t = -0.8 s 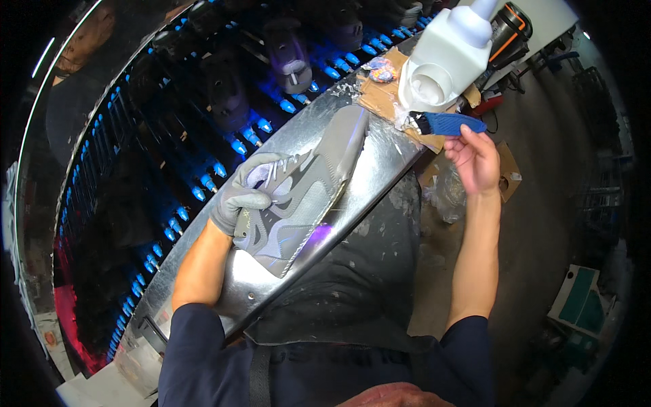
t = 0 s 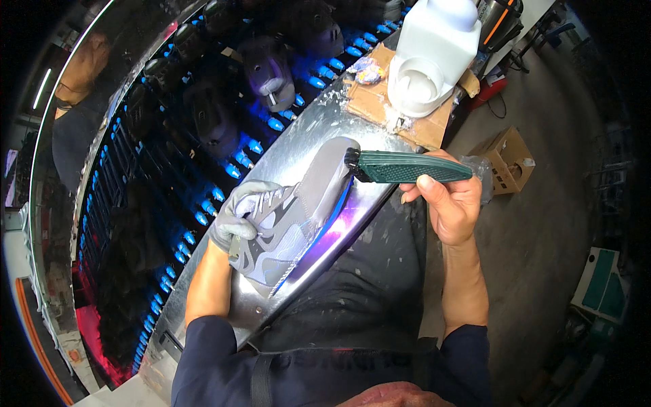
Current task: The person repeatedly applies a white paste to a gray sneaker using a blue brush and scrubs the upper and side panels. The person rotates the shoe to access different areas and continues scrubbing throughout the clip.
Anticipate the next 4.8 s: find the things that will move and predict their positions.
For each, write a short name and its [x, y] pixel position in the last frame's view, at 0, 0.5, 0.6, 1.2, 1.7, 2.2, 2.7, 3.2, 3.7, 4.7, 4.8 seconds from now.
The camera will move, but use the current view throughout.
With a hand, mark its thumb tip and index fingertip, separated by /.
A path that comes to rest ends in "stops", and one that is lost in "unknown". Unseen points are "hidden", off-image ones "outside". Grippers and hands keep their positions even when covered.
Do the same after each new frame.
gray sneaker: [295, 216] [294, 213] [297, 210] [297, 207] [300, 204] [302, 202] [305, 201] [304, 192] [308, 176] [320, 179] [321, 176]
blue-green brush: [409, 167] [377, 238] [381, 211] [373, 229] [368, 226] [354, 254] [352, 251] [381, 224] [397, 226] [410, 249] [411, 253]
left hand: [246, 241]/[271, 187] [252, 229]/[273, 176] [255, 223]/[275, 174] [266, 214]/[280, 169] [269, 211]/[281, 168] [271, 208]/[284, 166] [280, 204]/[290, 163] [279, 185]/[292, 154] [276, 154]/[304, 126] [299, 151]/[302, 122] [299, 147]/[302, 120]
right hand: [420, 177]/[412, 167] [388, 250]/[384, 229] [385, 226]/[390, 204] [383, 236]/[384, 221] [384, 236]/[377, 218] [367, 262]/[364, 246] [388, 255]/[360, 237] [398, 223]/[382, 211] [406, 237]/[404, 224] [425, 251]/[416, 235] [425, 254]/[417, 239]

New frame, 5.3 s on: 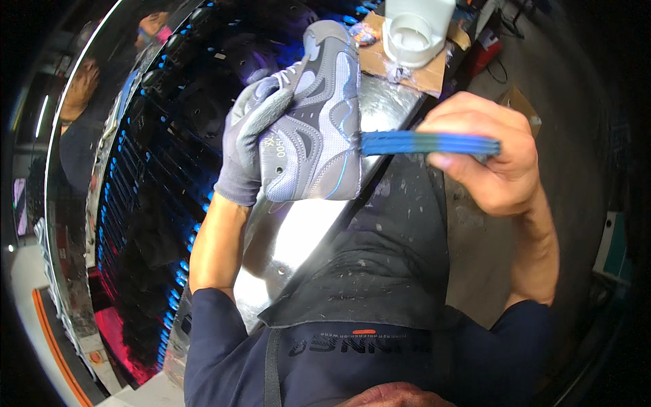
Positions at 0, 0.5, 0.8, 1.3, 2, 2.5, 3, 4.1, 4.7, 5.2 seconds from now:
gray sneaker: [317, 117] [324, 106] [322, 103] [330, 78] [346, 55] [315, 126] [286, 153] hidden hidden hidden
blue-green brush: [427, 143] [441, 135] [441, 156] [450, 148] [450, 132] [409, 126] [358, 219] [250, 187] [384, 153] [445, 85]
gray sneaker: [249, 57] [249, 57] [249, 57] [249, 57] [249, 57] [249, 57] [249, 57] [249, 57] [258, 55] [299, 113]
left hand: [278, 92]/[282, 73] [278, 85]/[291, 67] [270, 81]/[286, 61] [284, 27]/[329, 26] [273, 11]/[321, 7] [238, 101]/[277, 88] [248, 160]/[280, 143] [134, 177]/[131, 179] [252, 74]/[258, 76] [251, 187]/[237, 137]
right hand: [435, 157]/[429, 137] [449, 149]/[446, 132] [448, 171]/[445, 144] [468, 152]/[465, 122] [469, 143]/[459, 128] [426, 132]/[415, 123] [368, 237]/[369, 210] [289, 237]/[257, 200] [405, 177]/[405, 135] [462, 92]/[450, 91]

